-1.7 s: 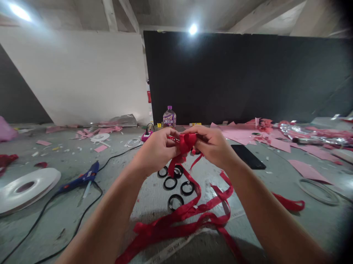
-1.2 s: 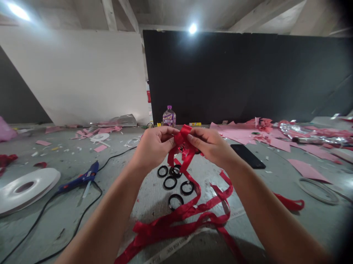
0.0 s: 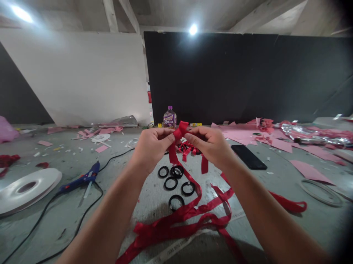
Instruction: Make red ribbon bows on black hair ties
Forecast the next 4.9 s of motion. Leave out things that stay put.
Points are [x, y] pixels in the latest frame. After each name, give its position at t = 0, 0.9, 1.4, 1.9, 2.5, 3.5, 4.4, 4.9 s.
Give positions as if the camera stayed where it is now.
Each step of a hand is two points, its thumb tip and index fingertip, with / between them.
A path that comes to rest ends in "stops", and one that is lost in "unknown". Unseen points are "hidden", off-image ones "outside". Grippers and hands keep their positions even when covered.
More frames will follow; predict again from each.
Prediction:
red ribbon bow: [181, 133] [182, 135] [184, 138] [188, 137] [189, 133] [186, 134] [178, 135] [181, 134]
left hand: [182, 133]/[181, 133] [181, 137]/[183, 137] [180, 138]/[184, 138] [182, 138]/[188, 138] [186, 138]/[188, 137] [187, 133]/[183, 132] [163, 123]/[169, 132] [190, 133]/[186, 141]
right hand: [184, 135]/[186, 140] [184, 137]/[181, 134] [180, 140]/[182, 141] [186, 138]/[183, 140] [189, 132]/[188, 135] [188, 131]/[186, 137] [185, 131]/[183, 137] [191, 128]/[189, 134]

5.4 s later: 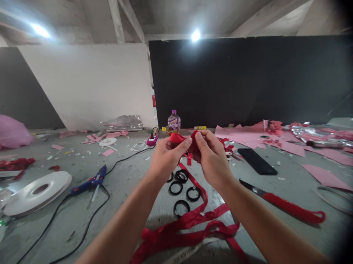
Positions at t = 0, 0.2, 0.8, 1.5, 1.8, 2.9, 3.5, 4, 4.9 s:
red ribbon bow: [186, 139] [186, 138] [189, 139] [189, 137] [184, 138] [196, 133] [193, 136] [187, 137] [187, 138]
left hand: [195, 137]/[187, 149] [195, 138]/[192, 144] [194, 139]/[191, 146] [179, 131]/[185, 136] [173, 128]/[180, 131] [191, 142]/[184, 122] [196, 140]/[197, 135] [188, 136]/[191, 139] [189, 133]/[191, 138]
right hand: [196, 133]/[193, 138] [197, 133]/[193, 140] [202, 132]/[198, 139] [203, 132]/[201, 138] [201, 132]/[202, 144] [193, 135]/[194, 136] [190, 139]/[189, 139] [189, 139]/[190, 142] [193, 140]/[196, 144]

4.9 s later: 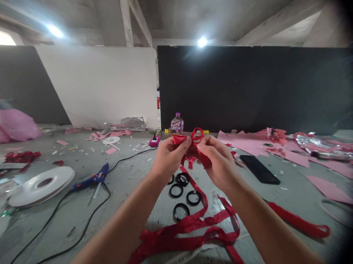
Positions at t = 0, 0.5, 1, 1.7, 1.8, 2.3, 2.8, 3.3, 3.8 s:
left hand: [193, 137]/[196, 142] [197, 144]/[198, 139] [191, 137]/[191, 141] [185, 130]/[188, 133] [182, 129]/[185, 130] [193, 138]/[192, 149] [193, 142]/[194, 147] [196, 140]/[197, 149] [203, 147]/[201, 156]
right hand: [197, 144]/[200, 148] [199, 139]/[194, 145] [196, 142]/[198, 158] [193, 141]/[188, 141] [193, 142]/[188, 146] [194, 142]/[194, 141] [201, 140]/[196, 143] [206, 137]/[200, 143] [209, 141]/[201, 149]

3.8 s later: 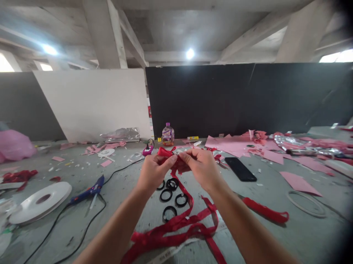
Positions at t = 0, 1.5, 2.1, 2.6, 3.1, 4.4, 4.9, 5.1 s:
red ribbon bow: [173, 155] [183, 236] [192, 234] [191, 238] [201, 233] [190, 227] [188, 231] [187, 232]
left hand: [177, 157]/[178, 164] [191, 248]/outside [189, 242]/[193, 257] [194, 248]/[199, 251] [202, 244]/outside [188, 234]/[190, 235] [187, 232]/[193, 241] [187, 234]/[192, 242]
right hand: [178, 153]/[175, 159] [187, 241]/[184, 239] [195, 219]/[191, 228] unknown

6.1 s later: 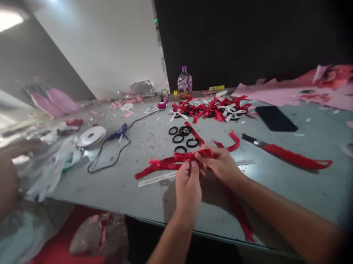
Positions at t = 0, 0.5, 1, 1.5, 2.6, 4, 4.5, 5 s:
red ribbon bow: [194, 156] [202, 158] [208, 160] [212, 159] [210, 161] [202, 157] stops
left hand: [195, 160]/[200, 172] [200, 162]/[203, 171] [209, 166]/[212, 175] [214, 170]/[215, 183] [216, 167]/[217, 178] [207, 165]/[207, 171] [209, 166]/[211, 166] [207, 166]/[210, 183]
right hand: [196, 154]/[199, 163] [193, 165]/[189, 167] [208, 140]/[208, 159] [209, 140]/[205, 160] [205, 146]/[187, 161] [193, 159]/[181, 163] [200, 150]/[185, 161] [200, 149]/[188, 163]

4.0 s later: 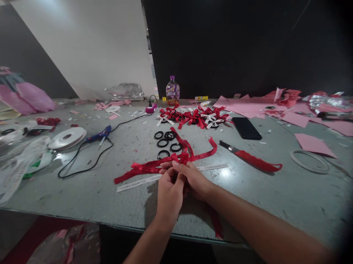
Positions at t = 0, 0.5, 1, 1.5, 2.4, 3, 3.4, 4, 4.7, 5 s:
red ribbon bow: [180, 161] [183, 160] [181, 161] [182, 143] [181, 144] [181, 145] stops
left hand: [185, 168]/[185, 174] [186, 169]/[188, 170] [184, 169]/[186, 185] [186, 147]/[189, 151] [178, 144]/[178, 153] [177, 144]/[180, 153] [177, 146]/[182, 147] [174, 143]/[180, 141] [178, 146]/[184, 145] [174, 142]/[180, 141]
right hand: [172, 162]/[161, 166] [178, 154]/[164, 165] [179, 153]/[167, 167] [181, 149]/[177, 150] [184, 146]/[183, 151] [180, 149]/[180, 156] [181, 149]/[180, 159] [180, 148]/[179, 155] stops

